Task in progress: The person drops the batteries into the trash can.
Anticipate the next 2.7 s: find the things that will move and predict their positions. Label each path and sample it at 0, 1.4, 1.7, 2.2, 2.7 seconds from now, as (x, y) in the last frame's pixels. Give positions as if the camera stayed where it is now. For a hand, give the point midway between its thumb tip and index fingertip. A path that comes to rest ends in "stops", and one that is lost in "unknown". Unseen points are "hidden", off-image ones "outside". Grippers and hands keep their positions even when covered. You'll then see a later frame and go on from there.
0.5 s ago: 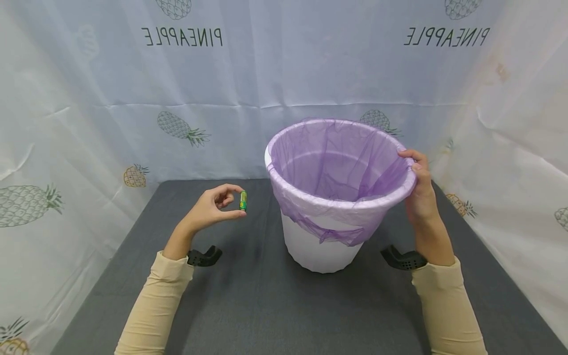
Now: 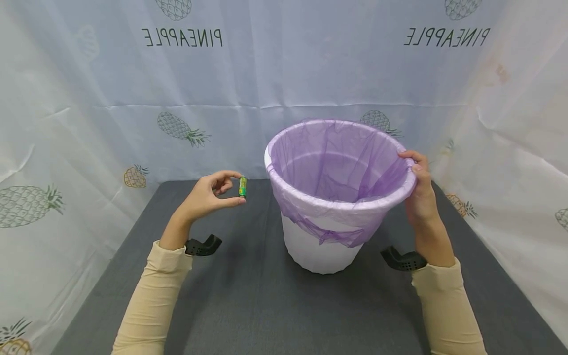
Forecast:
small green battery: (242, 186) (255, 159) (262, 153) (275, 149) hidden
left hand: (240, 192) (254, 164) (261, 157) (274, 154) (276, 153)

